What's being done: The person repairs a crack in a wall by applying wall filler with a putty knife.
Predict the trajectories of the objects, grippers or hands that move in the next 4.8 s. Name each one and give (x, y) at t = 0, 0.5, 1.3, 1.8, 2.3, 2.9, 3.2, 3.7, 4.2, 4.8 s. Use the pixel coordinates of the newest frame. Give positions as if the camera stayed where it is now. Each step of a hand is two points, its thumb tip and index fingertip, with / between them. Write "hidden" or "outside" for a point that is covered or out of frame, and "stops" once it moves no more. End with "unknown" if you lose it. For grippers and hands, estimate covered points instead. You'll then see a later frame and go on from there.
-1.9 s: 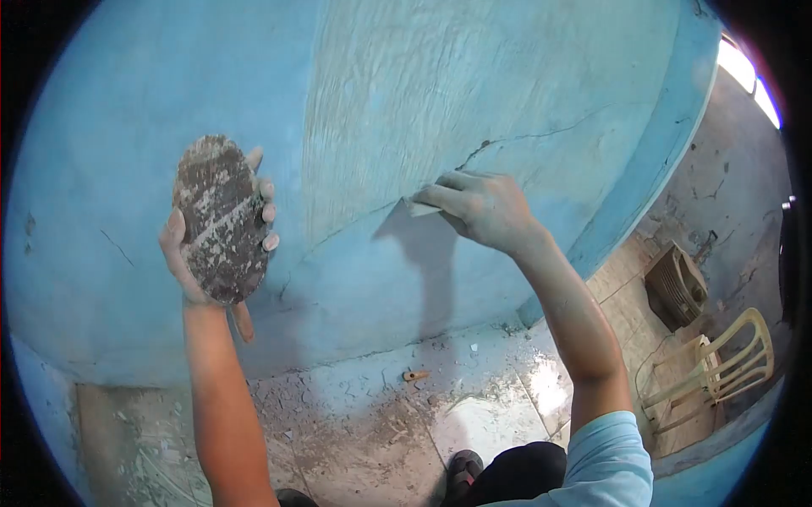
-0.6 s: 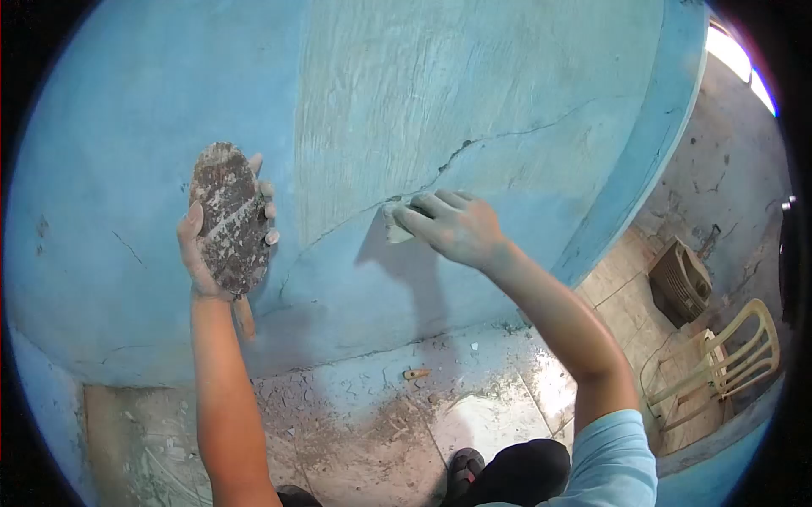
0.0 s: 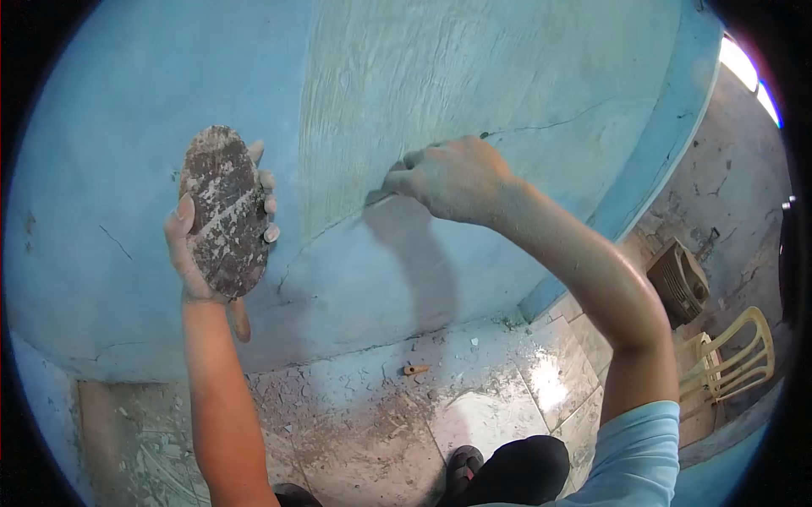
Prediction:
metal putty knife: (384, 193) (392, 202) (403, 216) (392, 231) (415, 232) (393, 239) (388, 224) (401, 230) (400, 236) (395, 236)
right hand: (412, 191)/(404, 189) (404, 222)/(402, 213) (409, 218)/(414, 208) (414, 218)/(407, 213) (411, 225)/(397, 220) (382, 236)/(372, 242) (387, 224)/(383, 228) (399, 217)/(386, 221) (402, 221)/(390, 218) (390, 227)/(377, 233)

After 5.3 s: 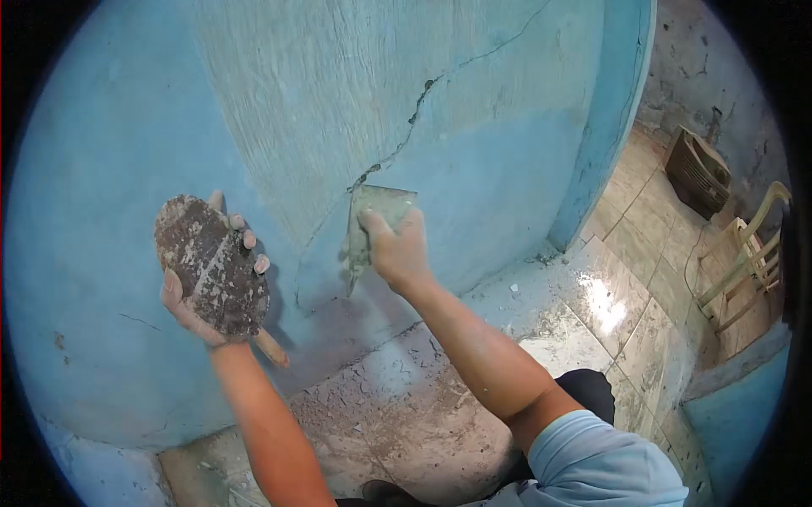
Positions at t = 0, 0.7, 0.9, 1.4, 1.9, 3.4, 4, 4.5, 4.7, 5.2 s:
metal putty knife: (376, 215) (381, 222) (377, 222) (367, 219) (357, 222) (365, 230) (354, 220) (364, 230) (361, 231) (357, 227)
left hand: (163, 276)/(215, 197) (161, 278)/(212, 196) (161, 277)/(210, 195) (168, 276)/(215, 191) (164, 278)/(199, 194) (158, 280)/(215, 189) (166, 281)/(217, 197) (160, 282)/(215, 190) (163, 284)/(216, 190) (166, 282)/(219, 195)
right hand: (362, 213)/(359, 220) (372, 220)/(365, 226) (368, 217)/(364, 228) (351, 211)/(343, 219) (363, 221)/(367, 205) (356, 222)/(350, 229) (354, 211)/(362, 201) (356, 224)/(349, 230) (353, 226)/(347, 237) (348, 225)/(346, 243)

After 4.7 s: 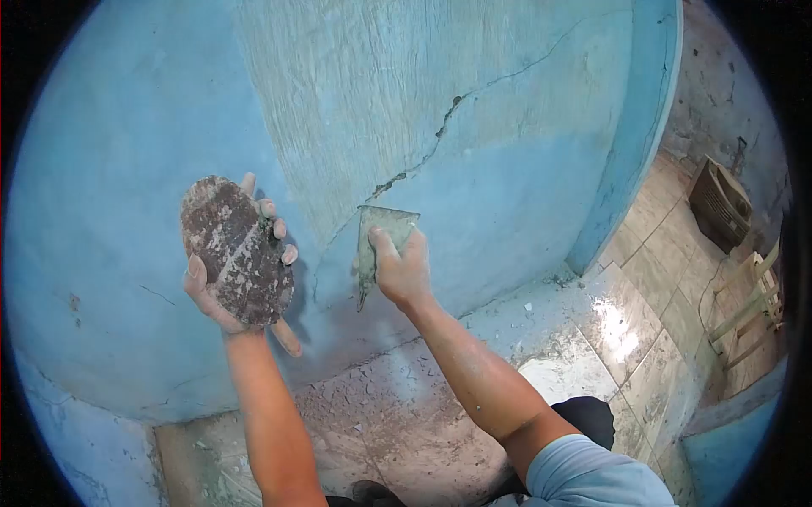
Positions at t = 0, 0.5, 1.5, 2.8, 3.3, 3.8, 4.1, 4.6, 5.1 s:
oval trowel with wooden handle: (237, 256) (239, 253) (233, 256) (237, 255) (236, 254) (239, 255) (235, 257) (218, 255) (228, 258)
left hand: (187, 262)/(246, 180) (190, 260)/(249, 185) (183, 259)/(239, 185) (189, 261)/(250, 185) (183, 262)/(244, 179) (187, 259)/(251, 179) (183, 261)/(242, 180) (166, 265)/(227, 178) (177, 268)/(233, 187)
right hand: (374, 229)/(368, 239) (370, 227)/(366, 245) (382, 216)/(380, 217) (368, 229)/(374, 228) (367, 230)/(369, 239) (356, 239)/(344, 245) (364, 241)/(354, 245) (373, 234)/(373, 243) (403, 209)/(397, 211)

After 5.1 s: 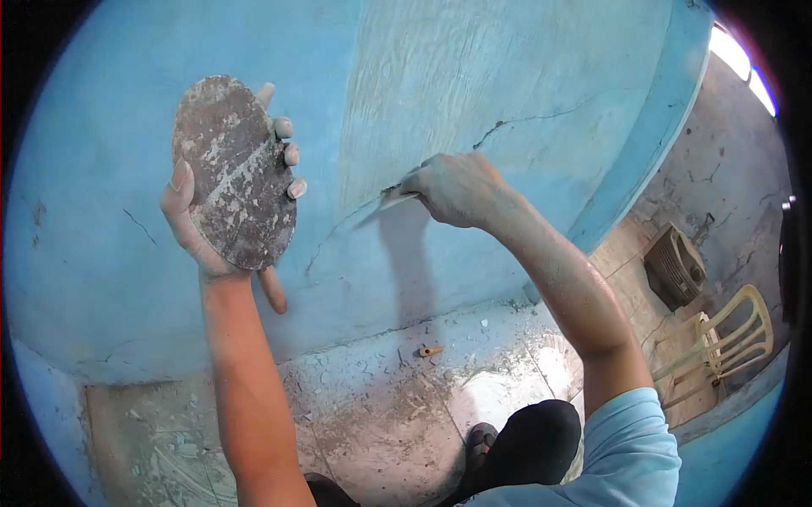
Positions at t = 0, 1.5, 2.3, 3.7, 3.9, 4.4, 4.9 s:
metal putty knife: (398, 196) (384, 223) (386, 211) (382, 223) (380, 229) (394, 228) (393, 229)
right hand: (424, 190)/(413, 190) (404, 226)/(390, 196) (401, 207)/(390, 196) (405, 218)/(388, 192) (401, 231)/(384, 198) (411, 222)/(398, 200) (409, 211)/(401, 193)

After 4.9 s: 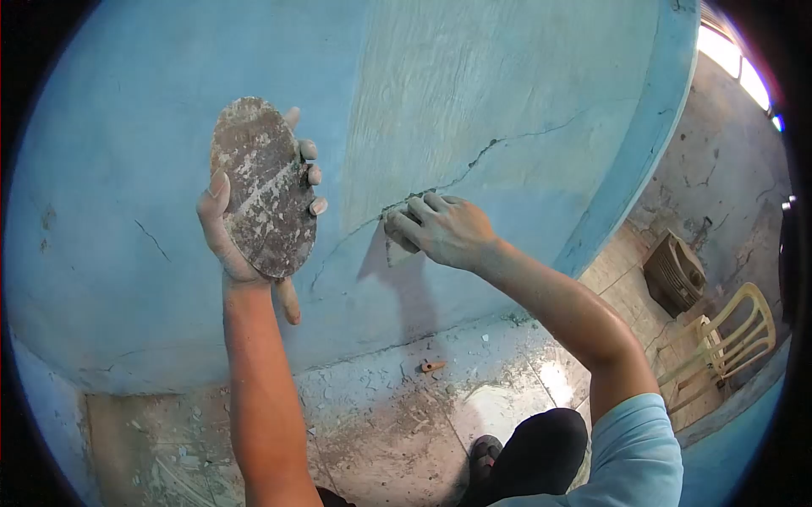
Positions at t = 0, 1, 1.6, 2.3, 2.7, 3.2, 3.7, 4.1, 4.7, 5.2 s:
metal putty knife: (398, 246) (402, 251) (392, 241) (387, 243) (425, 219) (411, 234) (396, 246) (400, 245) (393, 240) (387, 243)
right hand: (412, 229)/(405, 213) (416, 256)/(401, 228) (404, 229)/(393, 215) (403, 240)/(393, 222) (409, 228)/(409, 236) (401, 236)/(393, 244) (388, 240)/(375, 243) (395, 238)/(381, 240) (382, 232)/(365, 237) (387, 237)/(385, 235)

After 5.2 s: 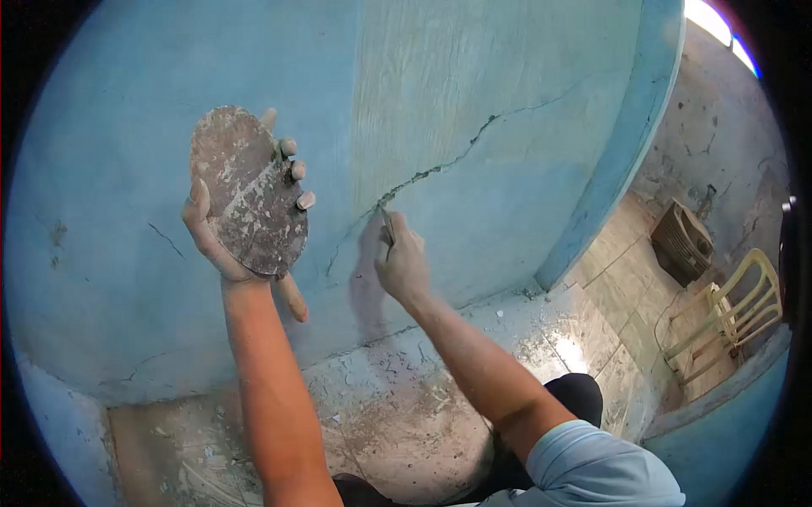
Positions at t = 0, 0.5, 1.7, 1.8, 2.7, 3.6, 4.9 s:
metal putty knife: (388, 228) (395, 233) (397, 261) (394, 246) (385, 230) (394, 231) (392, 249)
right hand: (388, 222)/(386, 221) (382, 229)/(371, 233) (376, 265)/(369, 272) (378, 246)/(371, 251) (371, 231)/(363, 238) (381, 229)/(375, 235) (372, 250)/(366, 251)

